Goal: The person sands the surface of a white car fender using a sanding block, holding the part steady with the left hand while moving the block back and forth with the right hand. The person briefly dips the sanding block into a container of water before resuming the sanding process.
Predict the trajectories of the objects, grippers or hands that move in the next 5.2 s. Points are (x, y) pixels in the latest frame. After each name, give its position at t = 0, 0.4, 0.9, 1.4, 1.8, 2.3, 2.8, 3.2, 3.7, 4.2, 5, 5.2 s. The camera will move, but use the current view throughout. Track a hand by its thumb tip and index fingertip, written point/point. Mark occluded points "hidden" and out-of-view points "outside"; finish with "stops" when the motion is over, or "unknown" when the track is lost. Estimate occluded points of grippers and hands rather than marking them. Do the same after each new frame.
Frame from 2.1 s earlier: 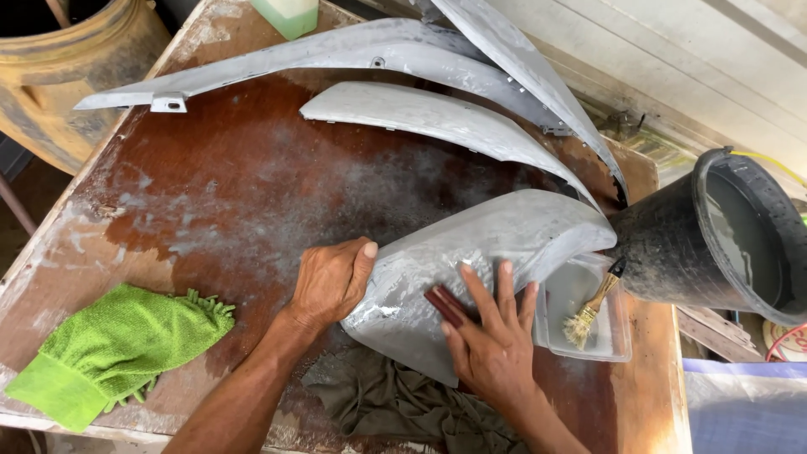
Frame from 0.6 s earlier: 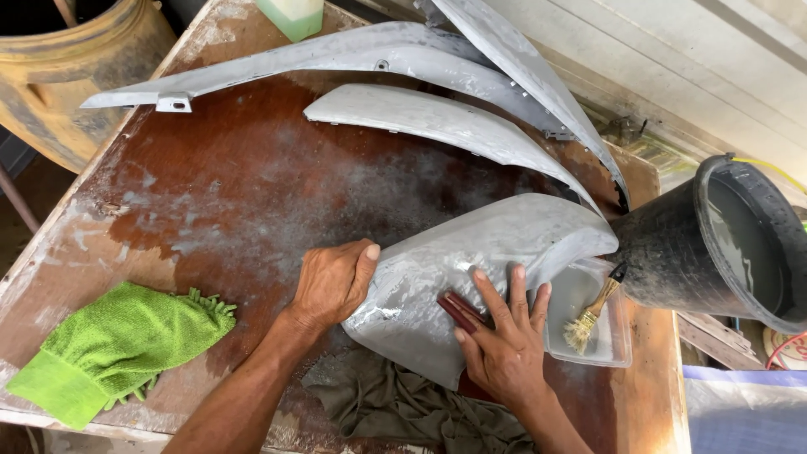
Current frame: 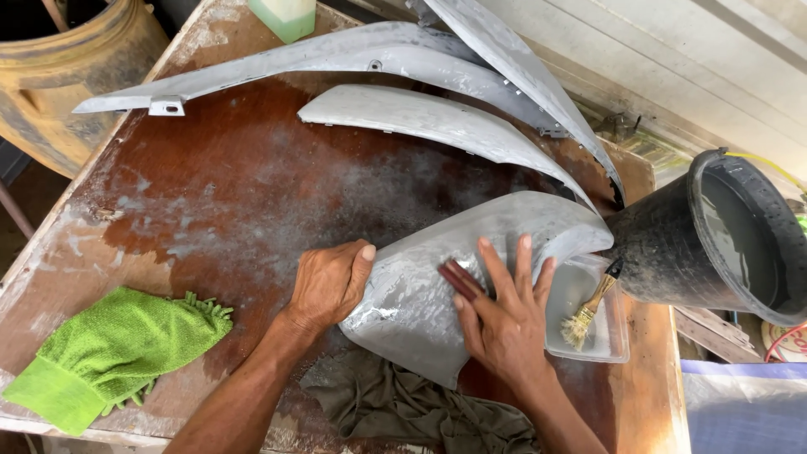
wide grey-white fender panel: (459, 271) (458, 273) (459, 274) (459, 274) (459, 273) (459, 275) (458, 274) (459, 274) (458, 274) (458, 272) (471, 267) (479, 264)
maroon sanding block: (462, 280) (454, 280) (445, 264) (441, 259) (437, 273) (429, 275) (425, 274) (418, 276) (423, 271) (510, 258) (478, 288) (523, 312)
left hand: (368, 247)/(357, 276) (368, 247)/(360, 275) (369, 247)/(360, 275) (370, 247)/(362, 273) (369, 247)/(361, 275) (369, 248)/(364, 270) (370, 247)/(363, 271) (370, 245)/(363, 272) (372, 245)/(362, 274) (371, 247)/(359, 277) (377, 251)/(379, 248) (401, 260)/(407, 237)
right hand: (460, 296)/(460, 287) (455, 299)/(457, 296) (443, 283)/(447, 275) (439, 278)/(440, 269) (434, 295)/(447, 303) (429, 292)/(422, 269) (424, 291)/(421, 275) (416, 299)/(422, 291) (422, 293)/(428, 287) (503, 275)/(493, 268) (472, 307)/(477, 321) (515, 325)/(510, 304)

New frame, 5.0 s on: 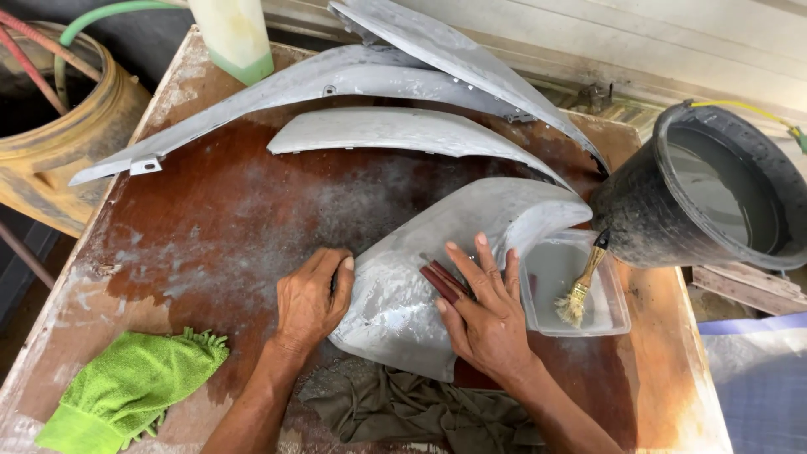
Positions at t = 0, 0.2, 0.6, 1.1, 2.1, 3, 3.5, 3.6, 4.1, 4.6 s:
maroon sanding block: (444, 281) (487, 297) (589, 262) (575, 264) (586, 266) (594, 270) (594, 268) (591, 270) stops
left hand: (345, 262)/(347, 260) (366, 267)/(367, 245) (571, 372)/(570, 347) (570, 315)/(551, 302) (570, 270)/(575, 256) (575, 269)/(587, 260) (573, 269)/(584, 257) (571, 269)/(583, 256) (579, 274)/(591, 261) (570, 277)/(588, 255)
right hand: (439, 300)/(449, 314) (482, 311)/(473, 292) (581, 274)/(579, 258) (568, 275)/(572, 286) (582, 267)/(594, 295) (588, 274)/(579, 270) (590, 276)/(582, 266) (587, 276)/(578, 265) (581, 285)/(580, 271) (585, 284)/(584, 267)

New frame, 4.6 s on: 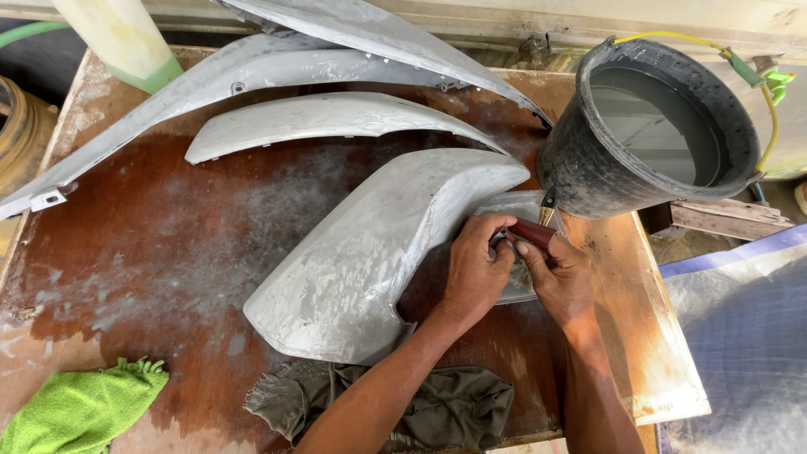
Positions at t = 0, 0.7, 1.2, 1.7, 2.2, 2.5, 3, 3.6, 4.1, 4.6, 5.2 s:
maroon sanding block: (522, 235) (513, 244) (516, 247) (515, 245) (513, 242) (515, 245) (506, 235) (513, 246) (517, 252) (530, 251) (526, 238)
left hand: (504, 243)/(517, 217) (505, 245)/(516, 232) (510, 250)/(517, 240) (504, 244)/(509, 226) (505, 244)/(504, 227) (502, 235)/(501, 221) (497, 235)/(499, 222) (513, 258)/(530, 237) (526, 272)/(544, 239) (533, 270)/(533, 243) (542, 255)/(516, 212)
right hand: (523, 247)/(519, 230) (534, 240)/(524, 230) (539, 229)/(523, 248) (513, 246)/(523, 249) (531, 246)/(523, 233) (537, 258)/(520, 243) (530, 262)/(508, 234) (523, 259)/(516, 224) (517, 260)/(516, 228) (514, 266)/(513, 247) (509, 262)/(514, 220)

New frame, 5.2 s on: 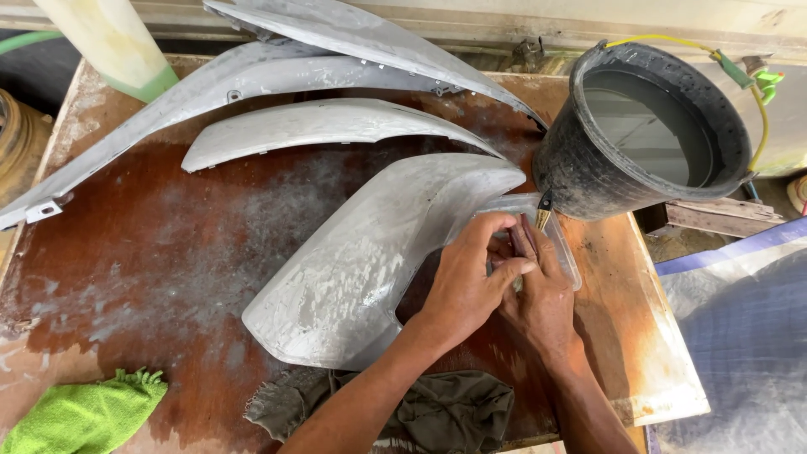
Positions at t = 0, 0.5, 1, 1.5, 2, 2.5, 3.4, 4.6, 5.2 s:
wide grey-white fender panel: (367, 250) (367, 250) (367, 250) (360, 261) (358, 261) (362, 266) (370, 260) (382, 252) (372, 261)
maroon sanding block: (522, 241) (518, 246) (496, 247) (410, 246) (375, 253) (390, 255) (395, 273) (440, 219) (407, 250)
left hand: (538, 259)/(512, 216) (507, 242)/(505, 217) (419, 243)/(414, 217) (308, 238)/(300, 218) (321, 242)/(303, 215) (328, 245)/(310, 221) (332, 245)/(315, 220) (373, 192)/(359, 215) (361, 188)/(351, 216)
right hand: (505, 265)/(510, 223) (504, 259)/(503, 228) (485, 268)/(500, 277) (403, 270)/(397, 238) (371, 273)/(363, 244) (391, 266)/(374, 242) (389, 287)/(381, 266) (431, 233)/(421, 206) (401, 262)/(389, 237)

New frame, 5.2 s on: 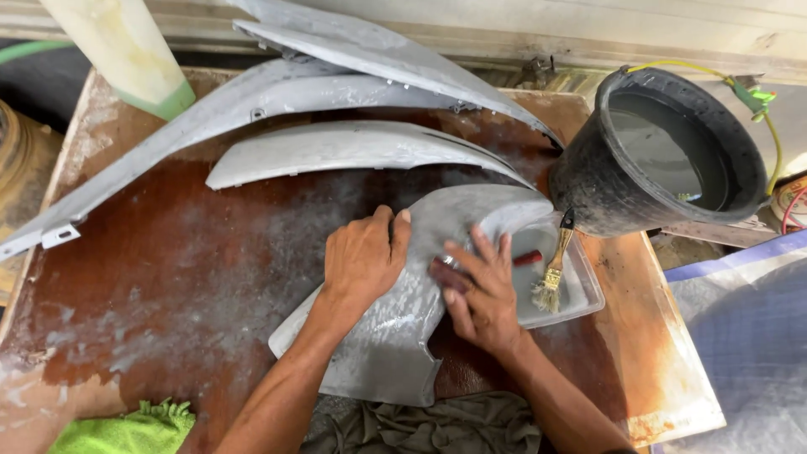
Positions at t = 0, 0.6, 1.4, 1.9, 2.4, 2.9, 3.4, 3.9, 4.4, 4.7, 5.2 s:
wide grey-white fender panel: (403, 282) (402, 284) (391, 294) stops
maroon sanding block: (449, 276) (448, 283) (411, 337) (412, 312) (414, 288) (407, 281) (410, 292) (416, 305) (416, 335) (433, 297) (433, 290)
left hand: (402, 213)/(386, 239) (403, 219)/(388, 238) (349, 254)/(343, 278) stops
right hand: (445, 288)/(430, 262) (439, 296)/(426, 270) (410, 351)/(399, 330) (409, 321)/(406, 313) (410, 303)/(404, 288) (408, 296)/(406, 291) (408, 305)/(400, 292) (410, 320)/(402, 305) (413, 349)/(399, 327) (430, 310)/(422, 296) (431, 304)/(422, 285)

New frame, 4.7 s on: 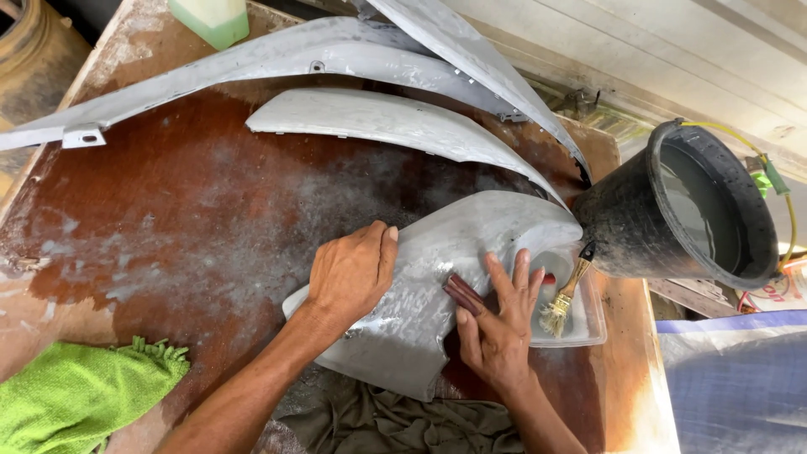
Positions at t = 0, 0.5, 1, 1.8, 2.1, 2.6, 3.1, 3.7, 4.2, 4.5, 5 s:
maroon sanding block: (464, 294) (466, 287) (463, 280) (487, 271) (468, 309) (459, 289) (456, 260) (441, 274) (426, 288) (432, 259) (427, 280)
right hand: (459, 306)/(451, 290) (463, 300)/(455, 280) (457, 292)/(449, 274) (479, 283)/(469, 260) (462, 317)/(452, 304) (457, 299)/(447, 283) (452, 272)/(446, 254) (433, 293)/(432, 271) (422, 309)/(420, 287) (428, 280)/(429, 268) (423, 299)/(419, 277)

